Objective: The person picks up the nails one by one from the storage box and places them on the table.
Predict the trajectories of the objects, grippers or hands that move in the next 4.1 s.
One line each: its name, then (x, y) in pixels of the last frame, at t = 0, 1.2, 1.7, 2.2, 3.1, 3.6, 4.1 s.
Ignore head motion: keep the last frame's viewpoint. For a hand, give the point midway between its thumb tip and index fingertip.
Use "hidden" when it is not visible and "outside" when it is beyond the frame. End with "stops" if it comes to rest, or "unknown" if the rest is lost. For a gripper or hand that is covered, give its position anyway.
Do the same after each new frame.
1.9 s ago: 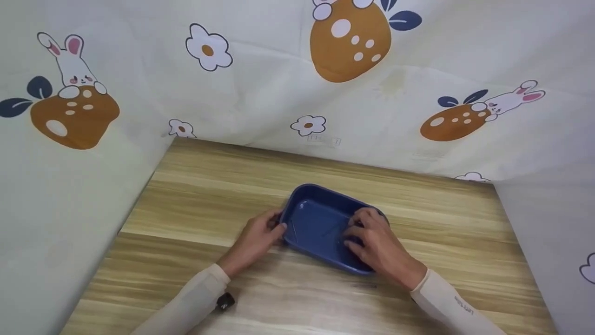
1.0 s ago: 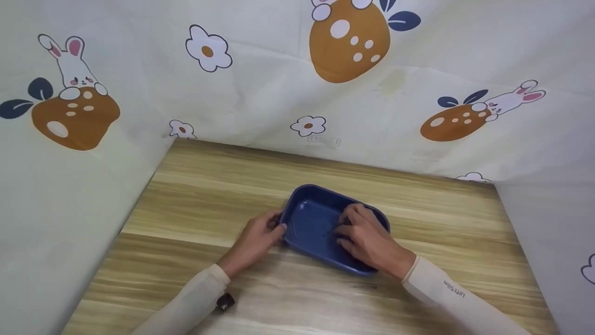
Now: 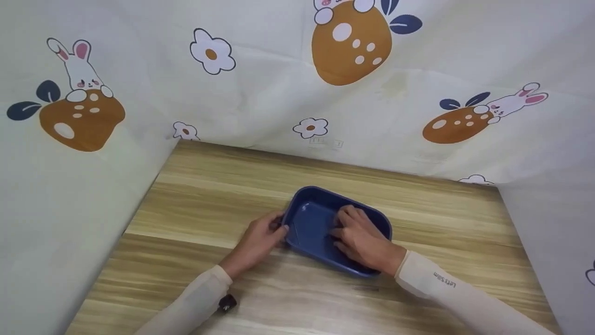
metal nail: (330, 235) (331, 236) (331, 236) (334, 236) (343, 237) (350, 236) (360, 237)
right hand: (328, 241) (329, 242) (332, 242) (334, 242) (344, 244) (349, 244) (359, 243)

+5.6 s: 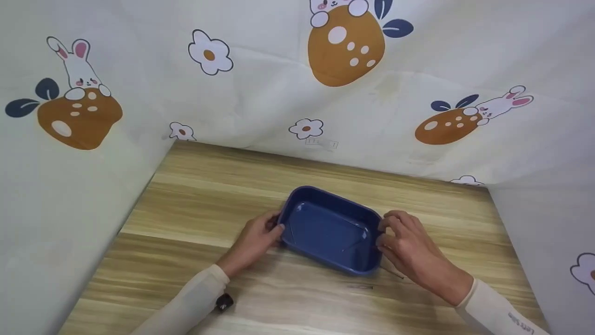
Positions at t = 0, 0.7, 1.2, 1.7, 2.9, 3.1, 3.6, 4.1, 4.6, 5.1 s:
metal nail: (376, 245) (378, 254) (377, 263) (380, 272) (376, 296) stops
right hand: (376, 249) (377, 255) (377, 267) (378, 277) (371, 299) (369, 298) (369, 299) (368, 299) (373, 293) (376, 289)

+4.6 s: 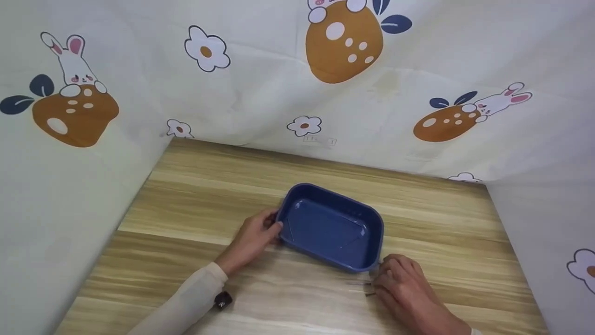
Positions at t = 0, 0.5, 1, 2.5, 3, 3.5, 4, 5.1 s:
right hand: (371, 290) (374, 286) (379, 280) (371, 253) (360, 249) (355, 248) (353, 245) (345, 243)

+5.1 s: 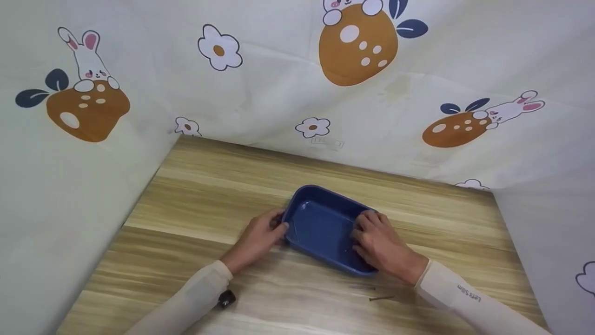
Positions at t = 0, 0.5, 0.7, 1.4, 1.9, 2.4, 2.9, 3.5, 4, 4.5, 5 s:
metal nail: (351, 249) (351, 249) (351, 249) (351, 245) (347, 240) (348, 234) (352, 231) (360, 232) (368, 237) (380, 242) (386, 251)
right hand: (350, 246) (349, 249) (348, 250) (352, 244) (348, 238) (349, 236) (353, 232) (360, 235) (369, 238) (381, 244) (387, 253)

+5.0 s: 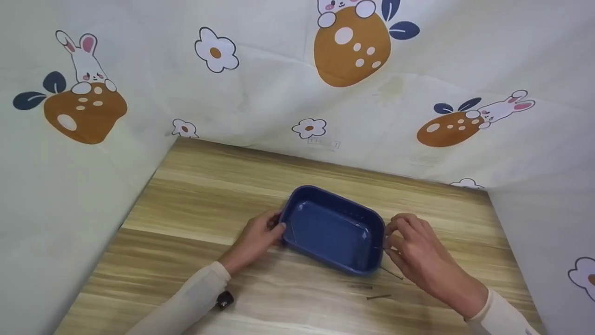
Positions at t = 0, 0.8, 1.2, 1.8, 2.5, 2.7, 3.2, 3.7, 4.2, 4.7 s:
metal nail: (382, 248) (384, 264) (386, 270) (384, 280) stops
right hand: (384, 251) (385, 268) (387, 274) (383, 284) (385, 280) (384, 279) (385, 280) (380, 278) (383, 264) (381, 259)

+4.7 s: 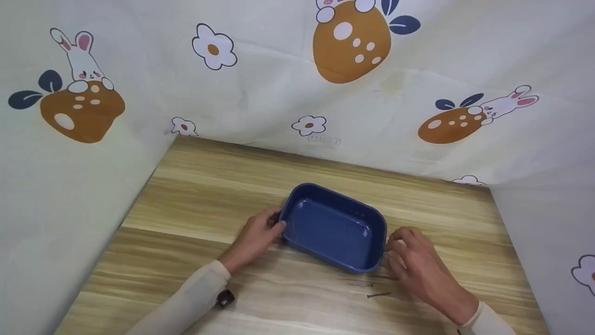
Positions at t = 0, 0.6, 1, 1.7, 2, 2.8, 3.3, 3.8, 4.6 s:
right hand: (382, 257) (372, 249) (359, 244) (340, 238) (334, 235) (311, 227) (301, 230) (294, 231) (296, 233)

